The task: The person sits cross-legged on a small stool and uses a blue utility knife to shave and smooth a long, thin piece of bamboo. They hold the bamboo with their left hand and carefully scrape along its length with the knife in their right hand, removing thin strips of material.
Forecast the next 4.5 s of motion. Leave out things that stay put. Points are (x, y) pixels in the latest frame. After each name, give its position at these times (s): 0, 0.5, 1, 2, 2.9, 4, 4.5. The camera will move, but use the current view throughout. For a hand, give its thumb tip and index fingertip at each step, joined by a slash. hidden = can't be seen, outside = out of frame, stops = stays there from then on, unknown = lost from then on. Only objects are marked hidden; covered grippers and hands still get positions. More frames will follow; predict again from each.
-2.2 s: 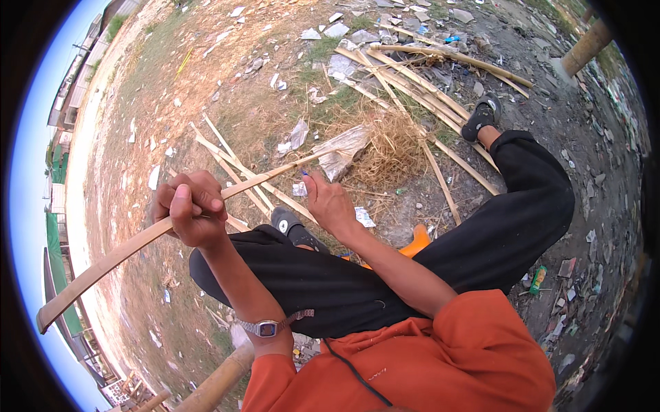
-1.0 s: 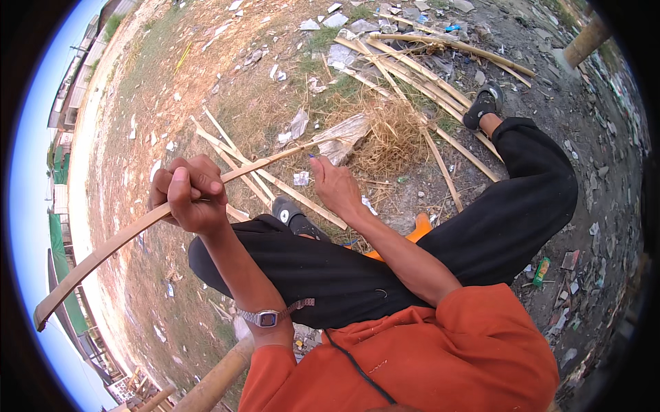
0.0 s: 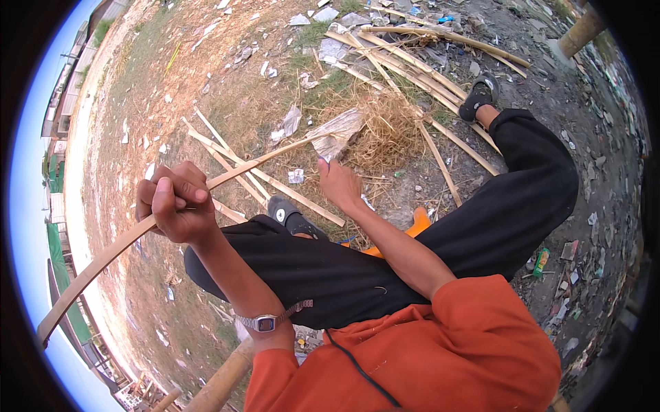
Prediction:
blue utility knife: (320, 159) (313, 148) (321, 149) (317, 146) (320, 144) (335, 138) (335, 160)
left hand: (160, 181)/(170, 206) (174, 198)/(177, 217) (167, 192)/(172, 214) (154, 186)/(160, 208) (155, 183)/(162, 207) (162, 171)/(172, 197) (161, 176)/(170, 202)
right hand: (324, 160)/(333, 171) (319, 154)/(323, 167) (326, 149)/(327, 163) (320, 147)/(323, 159) (326, 145)/(328, 158) (335, 138)/(342, 150) (335, 163)/(344, 170)

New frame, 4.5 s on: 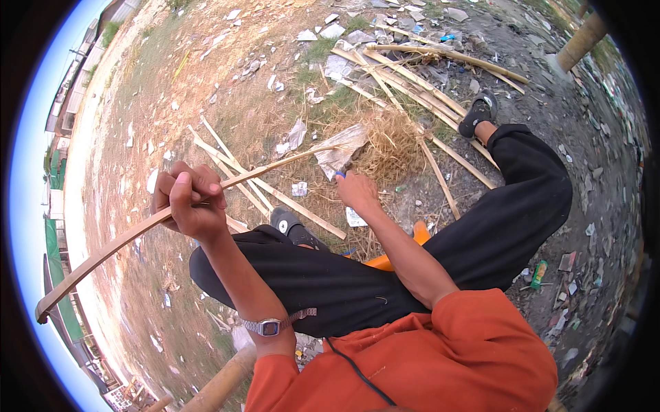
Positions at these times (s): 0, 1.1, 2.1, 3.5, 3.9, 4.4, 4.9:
long thin bamboo strip: (233, 181) (235, 180) (241, 179) (234, 180) (241, 184) (242, 182) (249, 180)
blue utility knife: (340, 174) (304, 167) (310, 168) (299, 151) (283, 172) (298, 167) (318, 173)
left hand: (181, 175)/(187, 200) (179, 182)/(186, 203) (186, 174)/(193, 198) (153, 163)/(183, 183) (166, 162)/(189, 191) (171, 163)/(191, 189) (178, 160)/(198, 191)
right hand: (341, 176)/(349, 183) (309, 174)/(315, 180) (314, 173)/(319, 181) (303, 162)/(306, 167) (291, 180)/(296, 179) (302, 177)/(310, 176) (321, 179)/(328, 183)

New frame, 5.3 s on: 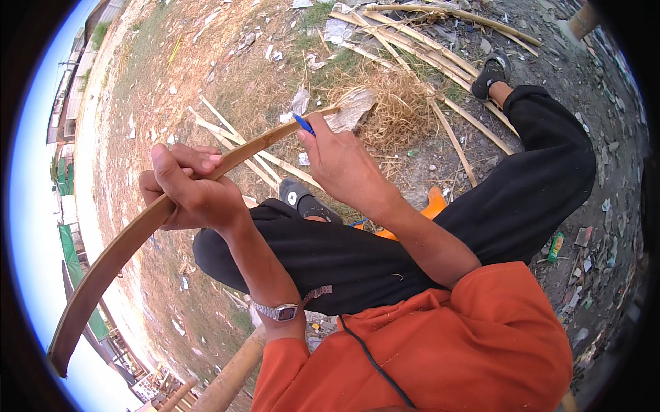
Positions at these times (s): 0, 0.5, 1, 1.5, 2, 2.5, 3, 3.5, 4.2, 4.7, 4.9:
long thin bamboo strip: (233, 159) (240, 155) (239, 160) (241, 153) (246, 151) (228, 155) (234, 155) (239, 156) stops
blue utility knife: (304, 125) (306, 133) (295, 139) (311, 130) (331, 147) (317, 116) (295, 138) (298, 136) (298, 135) (321, 132) (297, 138)
left hand: (155, 149)/(180, 180) (161, 142)/(186, 177) (163, 147)/(186, 179) (164, 140)/(186, 174) (164, 139)/(186, 176) (138, 153)/(173, 179) (152, 148)/(182, 174) (168, 143)/(189, 173) (174, 141)/(192, 178) (182, 145)/(189, 179) (176, 146)/(186, 181)
right hand: (307, 139)/(316, 136) (307, 146)/(315, 140) (299, 153)/(305, 143) (317, 141)/(323, 137) (333, 152)/(338, 151) (318, 123)/(325, 123) (301, 148)/(309, 145) (302, 149)/(312, 147) (303, 149)/(311, 146) (322, 141)/(330, 141) (300, 149)/(310, 148)

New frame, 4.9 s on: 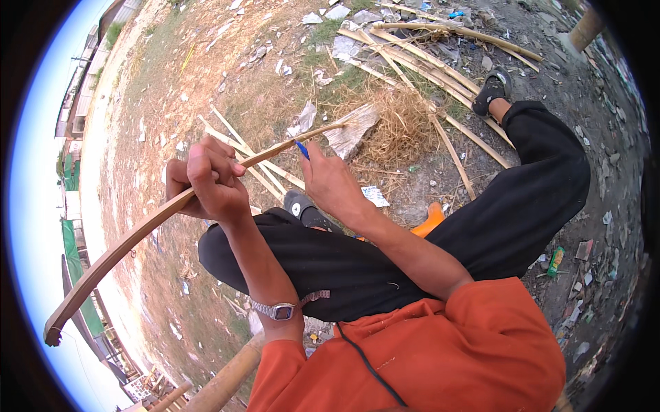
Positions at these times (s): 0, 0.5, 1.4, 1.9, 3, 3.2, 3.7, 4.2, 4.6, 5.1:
blue utility knife: (303, 150) (311, 147) (330, 149) (316, 144) (306, 151) (324, 150) (332, 151) (302, 145) (317, 148) (312, 144)
left hand: (194, 147)/(201, 180) (180, 145)/(199, 175) (191, 136)/(210, 174) (184, 137)/(209, 173) (177, 143)/(200, 175) (178, 143)/(201, 175) (203, 142)/(216, 174) (197, 153)/(199, 180) (193, 153)/(197, 180) (204, 152)/(204, 181)
right hand: (306, 160)/(315, 160) (314, 157)/(320, 154) (335, 162)/(343, 161) (320, 152)/(327, 150) (310, 161)/(317, 157) (327, 162)/(334, 157) (331, 161)/(340, 161) (310, 151)/(322, 159) (320, 153)/(328, 161) (319, 149)/(324, 155)

